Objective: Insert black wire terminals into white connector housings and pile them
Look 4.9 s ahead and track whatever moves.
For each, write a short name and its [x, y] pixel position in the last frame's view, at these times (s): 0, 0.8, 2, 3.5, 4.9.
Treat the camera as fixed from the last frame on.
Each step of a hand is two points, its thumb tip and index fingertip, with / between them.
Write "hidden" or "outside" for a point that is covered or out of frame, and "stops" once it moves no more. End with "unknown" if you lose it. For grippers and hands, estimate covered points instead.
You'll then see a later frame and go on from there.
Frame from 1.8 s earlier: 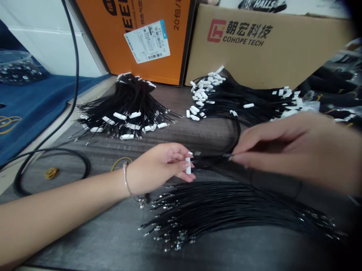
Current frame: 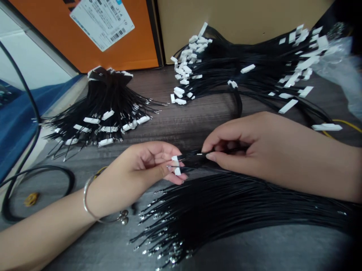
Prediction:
white connector with black wire harness: [177, 165] [179, 170] stops
black wire with metal terminal: [204, 154] [190, 162] [213, 158] [189, 170] [195, 163]
left hand: [179, 164]/[183, 160] [185, 168]/[190, 168] [184, 169]/[187, 168] stops
right hand: [212, 158]/[207, 161] [202, 164]/[194, 161] [225, 159]/[221, 154] [204, 176]/[201, 186] [210, 165]/[211, 175]

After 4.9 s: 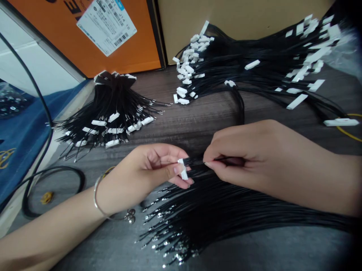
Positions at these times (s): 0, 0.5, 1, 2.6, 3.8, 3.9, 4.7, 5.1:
white connector with black wire harness: [183, 169] [182, 159] [173, 148] [179, 165] [183, 166] [183, 167] [155, 146] [158, 143]
left hand: [187, 167]/[192, 164] [186, 157]/[188, 152] [173, 152]/[180, 147] [185, 162]/[189, 158] [187, 165]/[189, 160] [188, 166]/[189, 159] [148, 146]/[159, 130] [169, 149]/[170, 156]
right hand: [214, 164]/[215, 173] [207, 172]/[196, 173] [187, 194]/[179, 187] [203, 163]/[216, 173] [199, 160]/[205, 177] [197, 160]/[203, 176] [277, 119]/[264, 121] unknown

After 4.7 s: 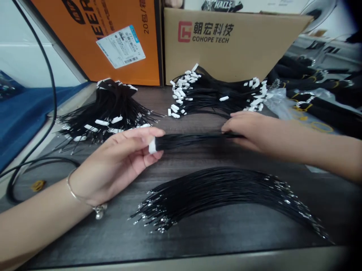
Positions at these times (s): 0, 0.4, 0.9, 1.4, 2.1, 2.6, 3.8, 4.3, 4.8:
white connector with black wire harness: [154, 145] [158, 141] [162, 152] [164, 153] [165, 155] [169, 162] stops
black wire with metal terminal: hidden hidden hidden hidden [184, 156] [181, 164] [177, 163] stops
left hand: [156, 140]/[162, 132] [165, 145]/[165, 150] [167, 155]/[169, 156] [169, 157]/[168, 161] [169, 158]/[171, 150] [173, 166]/[176, 158] [176, 166]/[178, 157] [175, 167]/[179, 161] [174, 165]/[179, 158]

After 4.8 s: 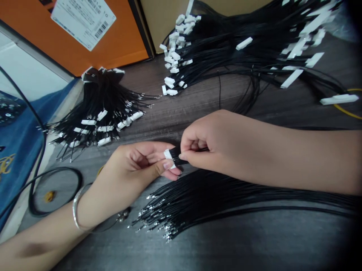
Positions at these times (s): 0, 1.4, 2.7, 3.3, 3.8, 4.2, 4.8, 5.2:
black wire with metal terminal: [178, 158] [177, 156] [176, 153] [175, 154] [174, 154] [170, 153] [176, 150] [176, 153]
right hand: [187, 153]/[193, 163] [185, 151]/[191, 159] [185, 151]/[192, 160] [179, 149]/[187, 158] [180, 152]/[184, 163] [176, 151]/[181, 164] [180, 148]/[184, 157] [179, 150]/[184, 158]

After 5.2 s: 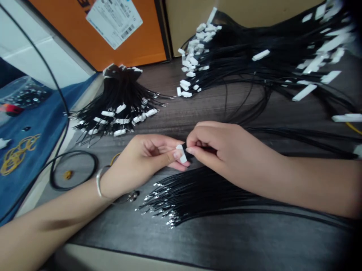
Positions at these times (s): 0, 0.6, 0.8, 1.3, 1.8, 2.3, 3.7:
white connector with black wire harness: [182, 154] [169, 141] [165, 138] [173, 150] [174, 151] [174, 152] [176, 154]
black wire with metal terminal: hidden hidden hidden [182, 163] [200, 151] [198, 148] [189, 151]
left hand: [184, 154]/[190, 151] [172, 139]/[172, 136] [168, 136]/[171, 134] [178, 150]/[181, 145] [177, 151]/[178, 145] [177, 152]/[178, 146] [179, 154]/[184, 151]
right hand: [190, 148]/[194, 155] [181, 170]/[178, 171] [171, 183]/[176, 180] [187, 160]/[192, 166] [210, 150]/[222, 164] [207, 148]/[214, 157] [199, 148]/[204, 162]

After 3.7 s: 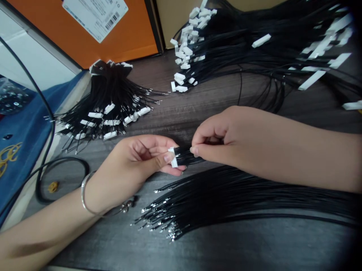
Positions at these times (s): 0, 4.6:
black wire with metal terminal: [188, 152] [188, 161]
left hand: [177, 156]/[183, 152] [175, 164]/[177, 153]
right hand: [199, 148]/[206, 163] [196, 160]/[203, 166]

